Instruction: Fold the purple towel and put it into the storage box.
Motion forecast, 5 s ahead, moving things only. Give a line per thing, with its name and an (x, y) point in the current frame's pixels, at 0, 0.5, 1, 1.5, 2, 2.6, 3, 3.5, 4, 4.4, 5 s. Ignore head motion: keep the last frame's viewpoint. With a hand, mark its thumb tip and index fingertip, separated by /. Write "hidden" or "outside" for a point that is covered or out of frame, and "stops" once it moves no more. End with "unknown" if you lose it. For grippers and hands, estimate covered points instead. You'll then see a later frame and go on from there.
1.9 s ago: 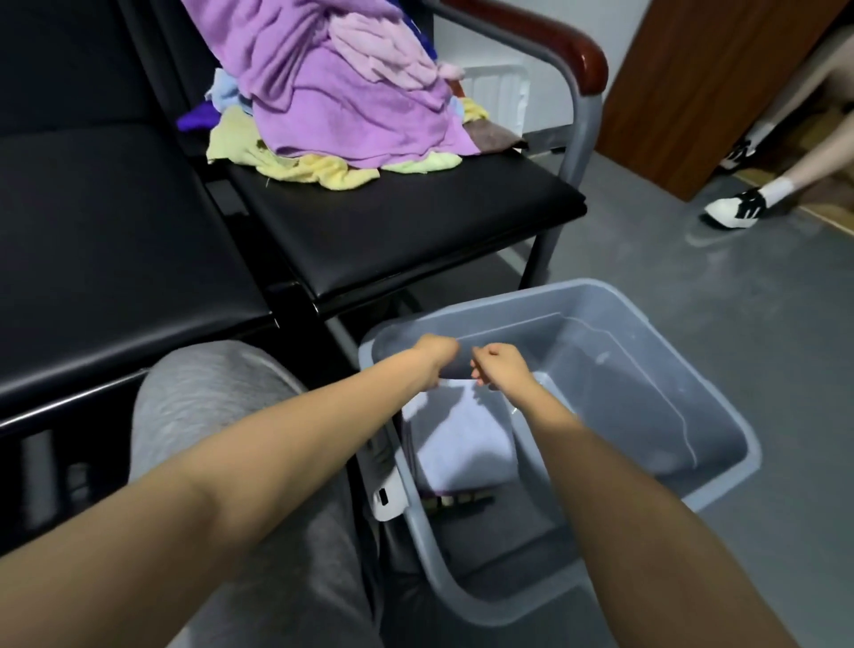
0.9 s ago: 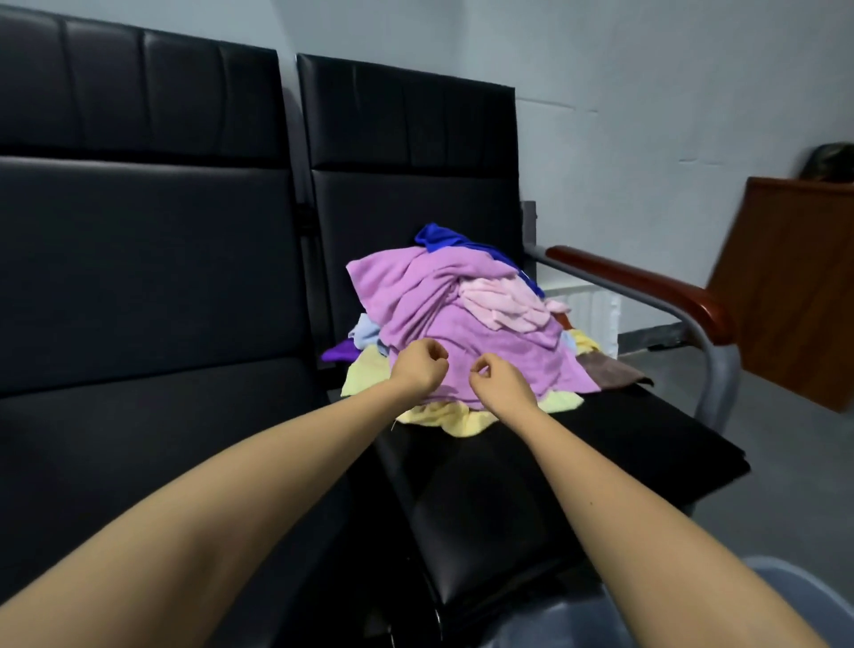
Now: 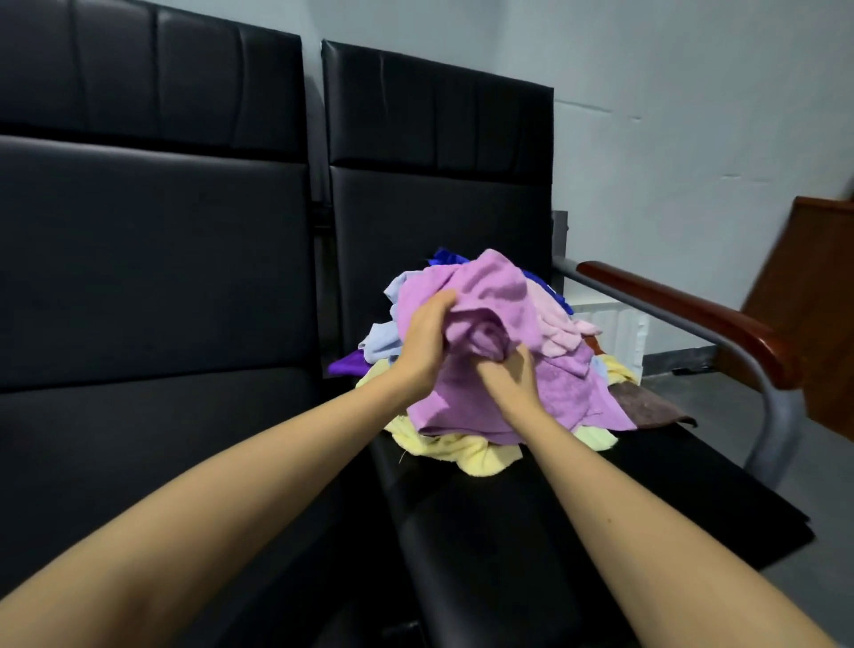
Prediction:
purple towel: (474, 310) (458, 358) (335, 435) (16, 391) (59, 405) (6, 441) outside (3, 446) (27, 481) (2, 439) outside
left hand: (464, 296)/(478, 302) (430, 436)/(429, 411) (233, 320)/(226, 311) (95, 418)/(116, 330) (18, 454)/(54, 418) outside outside outside outside outside outside
right hand: (483, 356)/(480, 347) (468, 270)/(441, 304) (308, 358)/(326, 356) (130, 402)/(135, 380) (200, 441)/(201, 430) (190, 477)/(198, 464) (20, 548)/(97, 427) (170, 442)/(143, 432) (214, 463)/(208, 453) (210, 348)/(186, 351) (156, 595)/(141, 593)

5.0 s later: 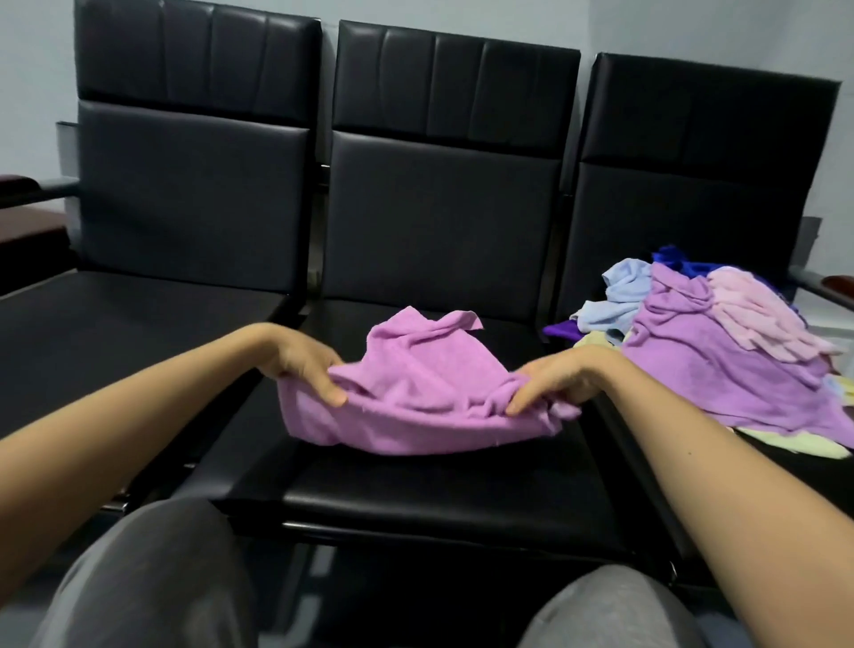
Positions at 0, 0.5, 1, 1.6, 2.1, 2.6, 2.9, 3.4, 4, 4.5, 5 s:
purple towel: (424, 394) (444, 317) (468, 163) (434, 426) (418, 440) (413, 453) (408, 451) (412, 444) (414, 434) (411, 445) (415, 441)
left hand: (344, 419)/(347, 414) (373, 264)/(382, 268) (352, 84)/(375, 47) (349, 378)/(353, 387) (339, 340)/(347, 348) (345, 348)/(343, 347) (356, 354)/(348, 357) (349, 336)/(343, 333) (342, 321)/(338, 323) (338, 347)/(333, 344) (337, 337)/(335, 336)
right hand: (512, 420)/(501, 417) (532, 258)/(521, 251) (601, 115)/(583, 88) (538, 368)/(521, 387) (477, 339)/(475, 345) (471, 357)/(458, 349) (476, 377)/(481, 373) (486, 379)/(482, 359) (482, 342)/(479, 353) (471, 370)/(464, 356) (475, 366)/(499, 368)

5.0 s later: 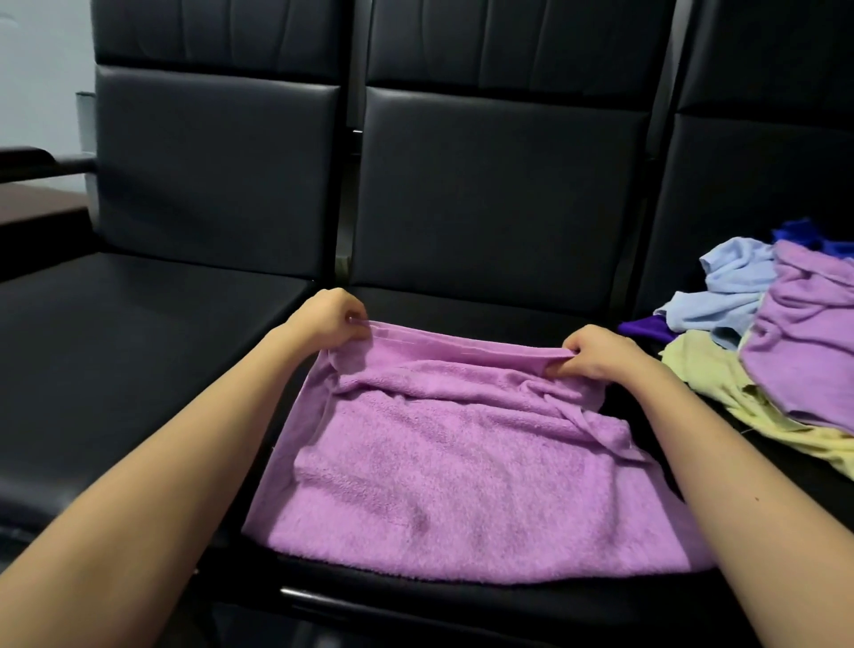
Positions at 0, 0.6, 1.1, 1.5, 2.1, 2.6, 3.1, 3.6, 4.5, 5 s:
purple towel: (460, 465) (473, 462) (516, 278) (520, 173) (486, 403) (497, 410) (480, 436) (513, 328) (507, 385) (496, 370)
left hand: (364, 329)/(362, 328) (360, 320)/(358, 317) (394, 155)/(400, 163) (371, 131)/(387, 141) (358, 319)/(358, 326) (512, 405)/(517, 377) (445, 385)/(433, 397) (473, 278)/(488, 260) (466, 364)/(443, 366) (448, 346)/(430, 349)
right hand: (540, 371)/(573, 374) (604, 354)/(594, 349) (647, 183)/(628, 176) (683, 192)/(651, 189) (623, 358)/(616, 363) (559, 356)/(547, 356) (557, 412)/(556, 413) (597, 296)/(590, 291) (562, 372)/(568, 386) (536, 337)/(546, 342)

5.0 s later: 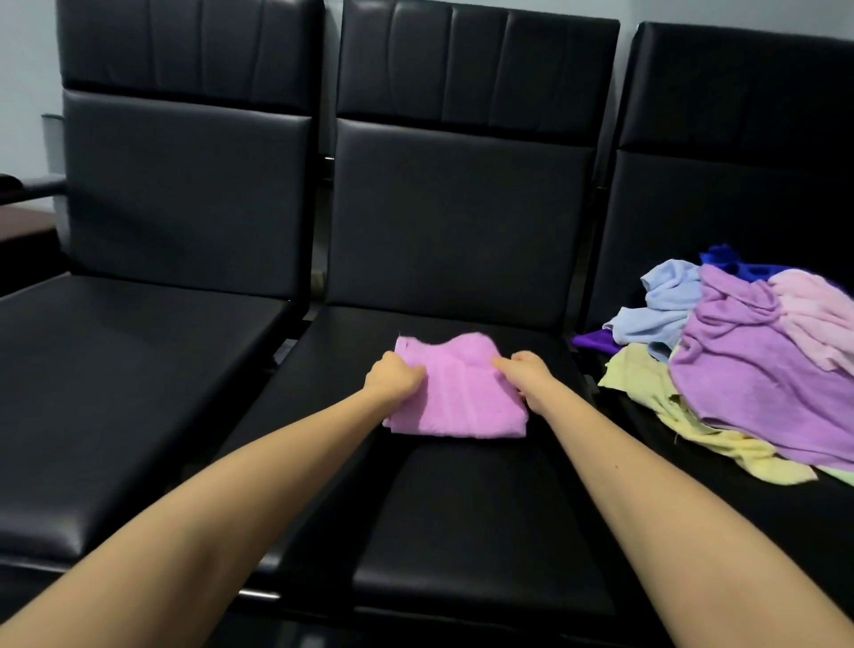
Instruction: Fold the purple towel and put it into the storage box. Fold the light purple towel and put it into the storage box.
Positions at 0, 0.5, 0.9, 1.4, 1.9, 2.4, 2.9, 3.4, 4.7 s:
purple towel: (458, 390) (467, 404) (557, 426) outside outside outside outside hidden hidden
purple towel: (761, 381) (761, 381) (761, 381) (761, 381) (761, 381) (761, 381) (761, 381) (761, 381) outside
pale pink towel: (817, 317) (817, 317) (817, 317) (817, 317) (817, 317) (817, 317) (817, 317) (817, 317) outside
left hand: (417, 367)/(401, 368) (456, 364)/(438, 367) (532, 372)/(526, 377) (828, 504)/(834, 517) outside outside outside (747, 389)/(749, 389) (801, 366)/(795, 371)
right hand: (495, 357)/(505, 359) (491, 383)/(497, 381) (588, 388)/(586, 374) outside outside outside outside (831, 417)/(828, 430) outside

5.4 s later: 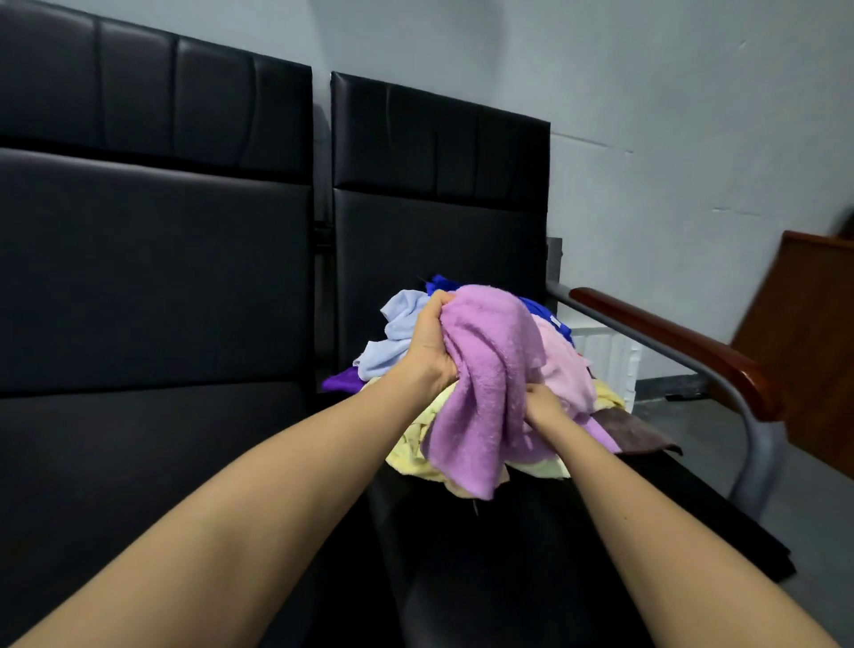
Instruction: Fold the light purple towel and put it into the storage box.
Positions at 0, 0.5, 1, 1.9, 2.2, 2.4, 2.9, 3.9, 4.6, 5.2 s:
purple towel: (483, 387) (468, 366) (466, 367) (385, 338) (199, 363) (84, 437) (99, 442) (66, 494) (81, 513) (48, 567)
pale pink towel: (563, 370) (582, 393) (549, 444) stops
left hand: (465, 302)/(468, 312) (438, 254)/(455, 261) (457, 264)/(464, 278) unknown
right hand: (521, 395)/(517, 399) (499, 348)/(506, 331) (477, 342)/(470, 336) (402, 301)/(406, 275) (257, 369)/(273, 358) (155, 427)/(159, 403) (211, 456)/(204, 441) (91, 472)/(103, 481) (177, 483)/(186, 492) (132, 600)/(145, 580)

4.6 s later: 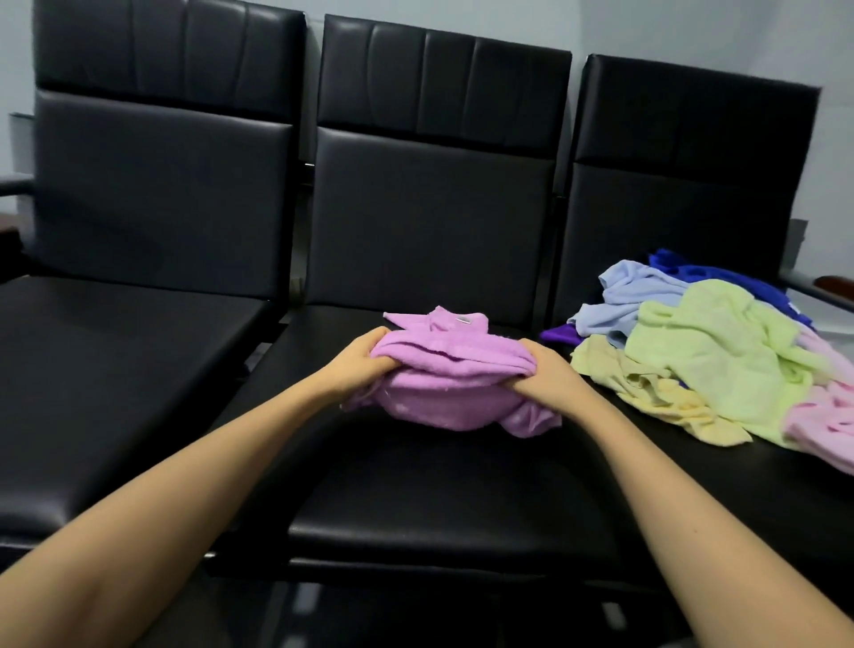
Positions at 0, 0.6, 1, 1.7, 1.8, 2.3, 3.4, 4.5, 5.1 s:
purple towel: (451, 374) (458, 395) (462, 383) (475, 201) (473, 285) (444, 429) (436, 419) (432, 456) (443, 401)
left hand: (411, 360)/(403, 357) (380, 387)/(394, 380) (381, 349)/(384, 345) (382, 182)/(398, 172) (373, 276)/(386, 267) (363, 382)/(355, 395) (365, 324)/(360, 324) (358, 355)/(355, 351) (353, 253)/(352, 245)
right hand: (499, 371)/(515, 375) (514, 426)/(514, 418) (526, 342)/(511, 335) (580, 208)/(560, 204) (574, 307)/(565, 307) (524, 396)/(524, 392) (506, 337)/(502, 334) (546, 370)/(536, 370) (562, 265)/(549, 263)

